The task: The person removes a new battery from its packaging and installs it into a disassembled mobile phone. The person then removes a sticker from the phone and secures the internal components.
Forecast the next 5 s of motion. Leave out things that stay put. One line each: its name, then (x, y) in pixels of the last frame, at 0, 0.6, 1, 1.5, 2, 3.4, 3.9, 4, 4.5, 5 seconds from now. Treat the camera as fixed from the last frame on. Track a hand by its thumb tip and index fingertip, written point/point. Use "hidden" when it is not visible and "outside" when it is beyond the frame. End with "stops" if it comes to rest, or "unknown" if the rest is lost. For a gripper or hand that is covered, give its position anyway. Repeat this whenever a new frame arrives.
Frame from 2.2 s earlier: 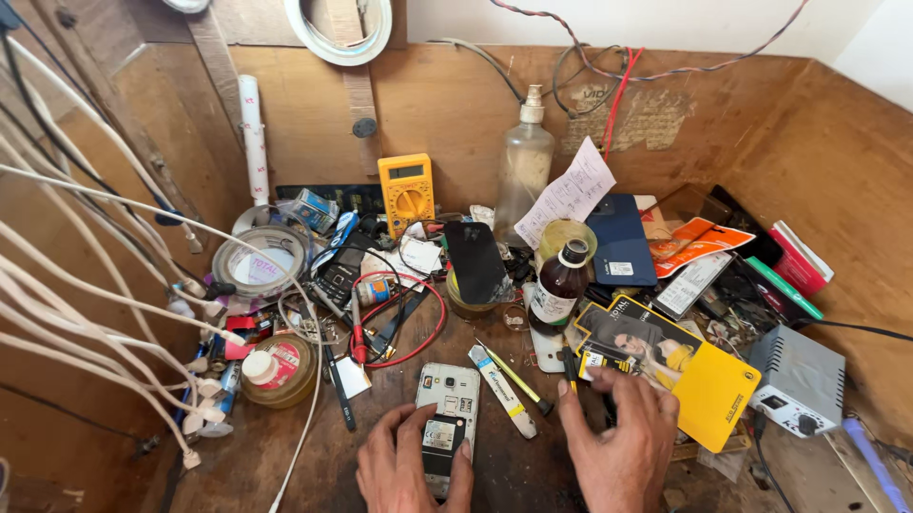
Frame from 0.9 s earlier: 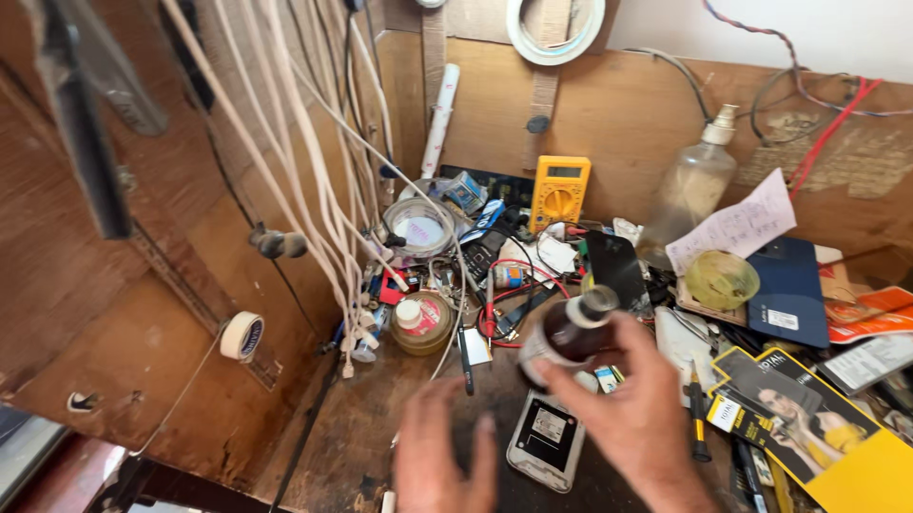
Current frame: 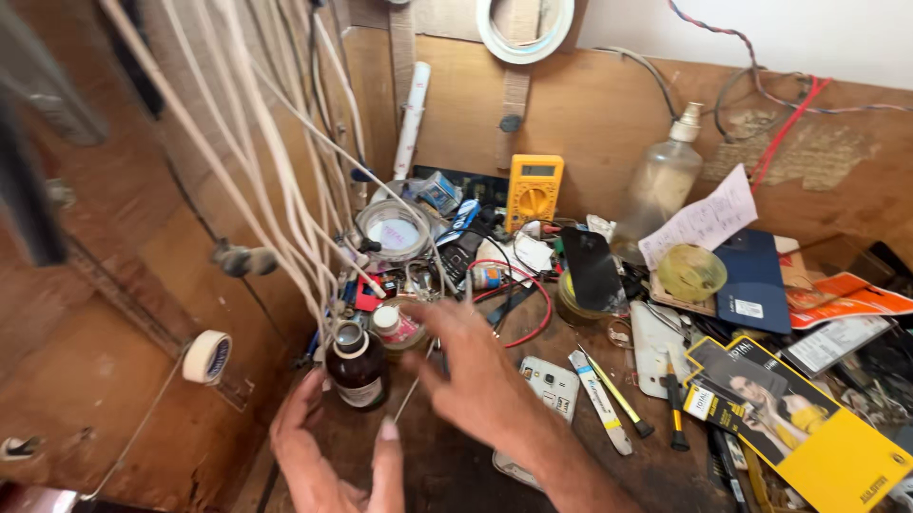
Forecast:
brown medicine bottle: (357, 370) (355, 363) (346, 373) hidden hidden (346, 377) (366, 349) (371, 361) (344, 366) (344, 366)
white bottle cap: (387, 319) (383, 299) (372, 308) (359, 319) (346, 330) (343, 329) (363, 310) (366, 314) (334, 332) (334, 332)
left hand: (383, 425)/(310, 384) (384, 375)/(322, 334) (379, 385)/(324, 336) (396, 386)/(332, 338) (391, 374)/(326, 336) (378, 378)/(335, 338) (381, 372)/(337, 328) (384, 377)/(330, 334) (435, 417)/(404, 364) (583, 344)/(577, 302)
right hand: (409, 366)/(406, 309) (381, 321)/(380, 290) (342, 353)/(341, 327) (338, 363)/(353, 328) (330, 350)/(362, 321) (332, 347)/(355, 328) (330, 338)/(355, 299) (331, 348)/(351, 295) (433, 385)/(444, 354) (637, 399)/(648, 391)

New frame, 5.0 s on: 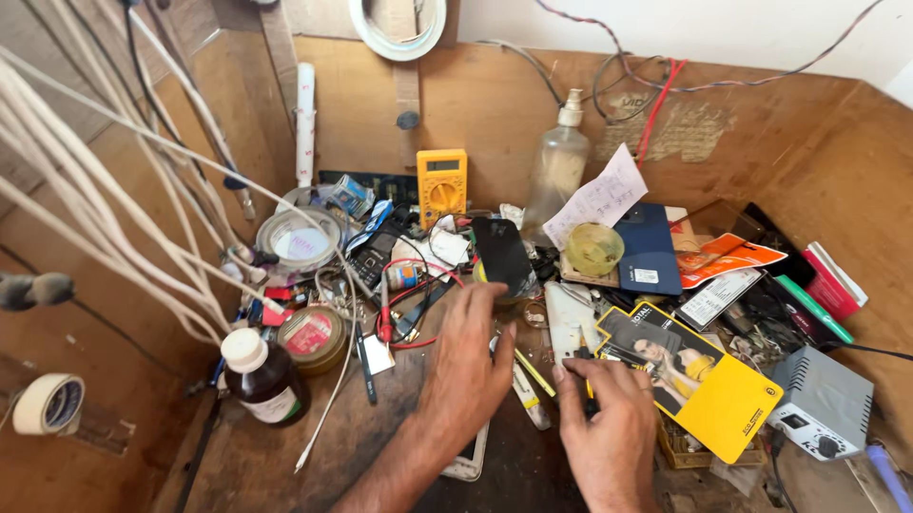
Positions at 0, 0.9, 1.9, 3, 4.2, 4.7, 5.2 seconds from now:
white phone with back cover off: (465, 435) (470, 411) (470, 393) (484, 394) (488, 392) stops
left hand: (507, 327)/(497, 286) (458, 368)/(441, 346) (484, 376)/(452, 355) (465, 374)/(466, 345) stops
right hand: (564, 373)/(573, 364) (578, 326)/(589, 315) (585, 335)/(597, 327) (459, 338)/(464, 331) (459, 358)/(460, 347) (468, 341)/(475, 346) (465, 342)/(472, 349)

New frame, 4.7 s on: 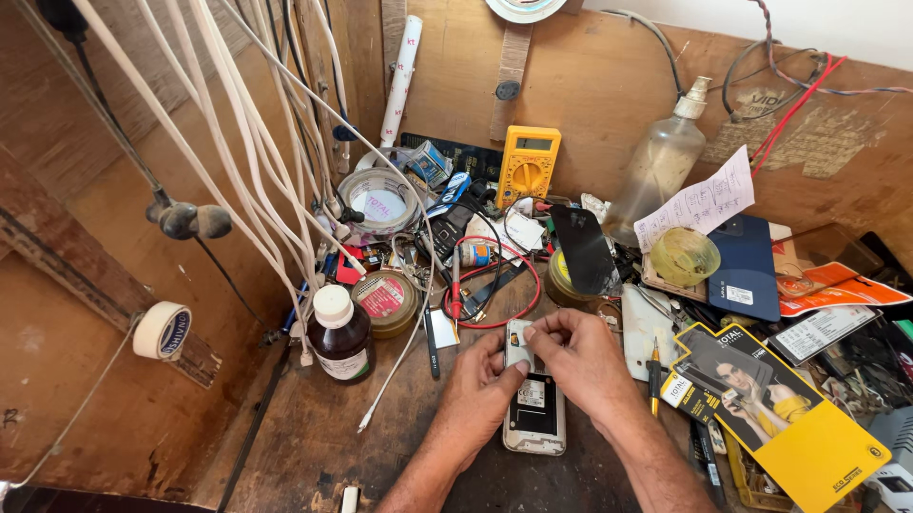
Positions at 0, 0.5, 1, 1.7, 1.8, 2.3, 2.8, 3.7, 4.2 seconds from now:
white phone with back cover off: (534, 388) (534, 387) (536, 388) (534, 378) (534, 378) (536, 380) (553, 401) stops
left hand: (526, 365)/(528, 336) (524, 365)/(526, 332) (520, 366)/(518, 335) (522, 360)/(517, 326) (523, 360)/(517, 324) (524, 359)/(520, 331) (537, 384)/(524, 328) (534, 387)/(526, 323) (542, 388)/(526, 330)
right hand: (529, 334)/(533, 340) (526, 334)/(529, 343) (529, 333)/(531, 341) (519, 335)/(526, 325) (519, 337)/(528, 327) (521, 330)/(529, 335) (539, 349)/(543, 349) (534, 359)/(544, 361) (540, 352)/(544, 359)

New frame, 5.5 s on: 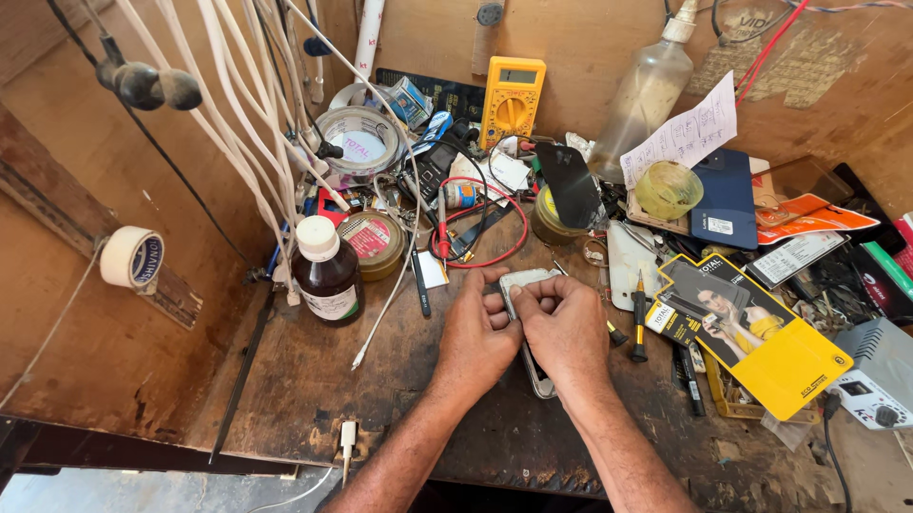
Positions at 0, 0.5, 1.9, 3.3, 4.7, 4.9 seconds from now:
white phone with back cover off: (539, 332) (540, 335) (543, 340) (511, 290) (539, 310) (522, 335)
yellow-green screwdriver with black cap: (611, 329) hidden hidden (622, 275) (629, 270) (604, 275)
left hand: (522, 313)/(507, 272) (526, 316)/(508, 271) (532, 327)/(535, 278) (508, 267)/(518, 245) (510, 247)/(578, 294) (510, 261)/(570, 305)
right hand: (518, 292)/(528, 301) (517, 293)/(533, 300) (549, 282)/(540, 279) (635, 309)/(646, 312) (585, 275)/(586, 278) (563, 281)/(560, 285)

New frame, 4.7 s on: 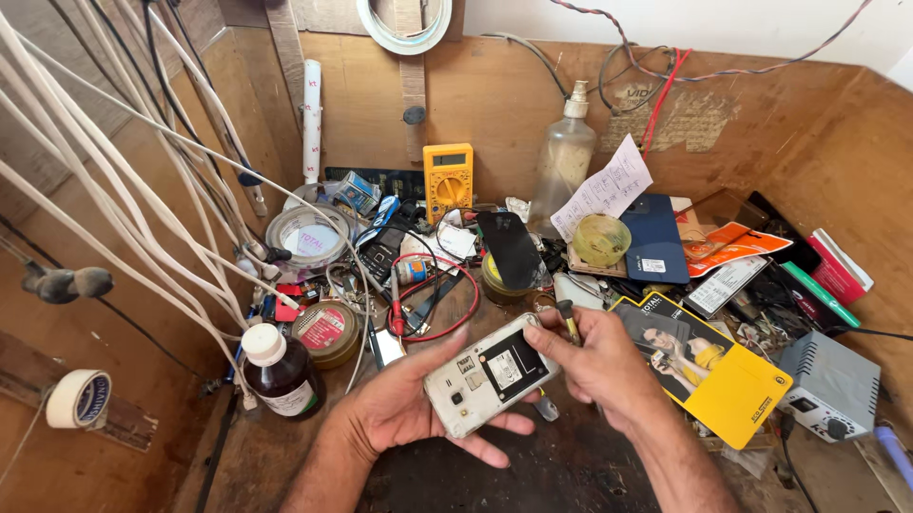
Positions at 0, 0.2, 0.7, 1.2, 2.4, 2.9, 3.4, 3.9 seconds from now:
white phone with back cover off: (492, 375) (482, 401) (472, 408) (482, 427) (486, 431) (461, 389) (464, 390) (466, 396)
yellow-green screwdriver with black cap: (571, 325) (551, 332) (566, 336) (565, 337) (546, 338) (562, 327) (546, 336) (513, 318)
left hand: (453, 322)/(525, 356) (459, 332)/(522, 365) (465, 351)/(500, 339) (490, 374)/(506, 362) (494, 379)/(508, 371) (470, 343)/(481, 339) (473, 345)/(486, 338) (476, 352)/(488, 344)
right hand: (532, 334)/(537, 335) (514, 342)/(514, 345) (543, 348)/(548, 341) (543, 344)/(549, 340) (530, 345)/(541, 333) (540, 331)/(548, 327) (527, 343)/(538, 327) (489, 321)/(488, 324)

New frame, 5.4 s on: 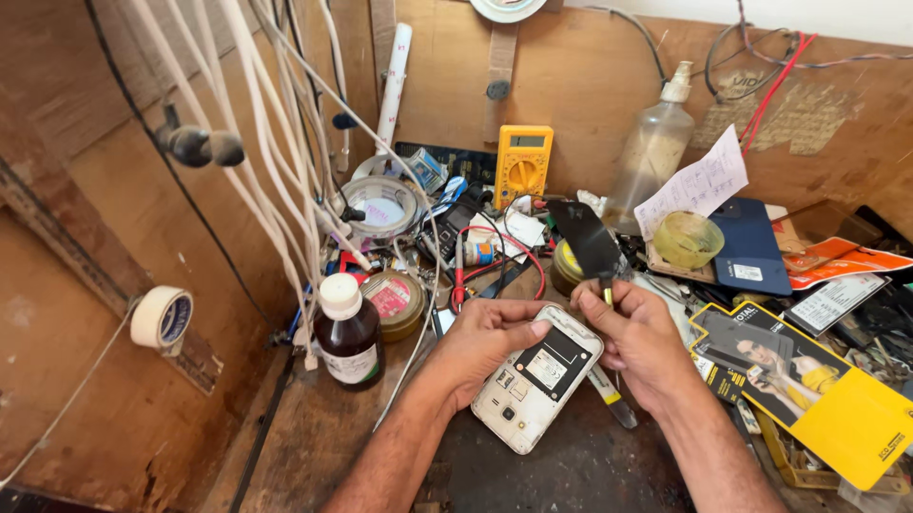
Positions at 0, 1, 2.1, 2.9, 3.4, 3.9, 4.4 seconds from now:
yellow-green screwdriver with black cap: (608, 298) (594, 311) (586, 314) (585, 313) (584, 314) (573, 315) (570, 317)
right hand: (583, 296)/(577, 303) (563, 308)/(559, 313) (555, 316)/(550, 314) (552, 316)/(551, 315) (551, 315)/(550, 317) (551, 312)/(566, 301) (549, 316)/(566, 306)

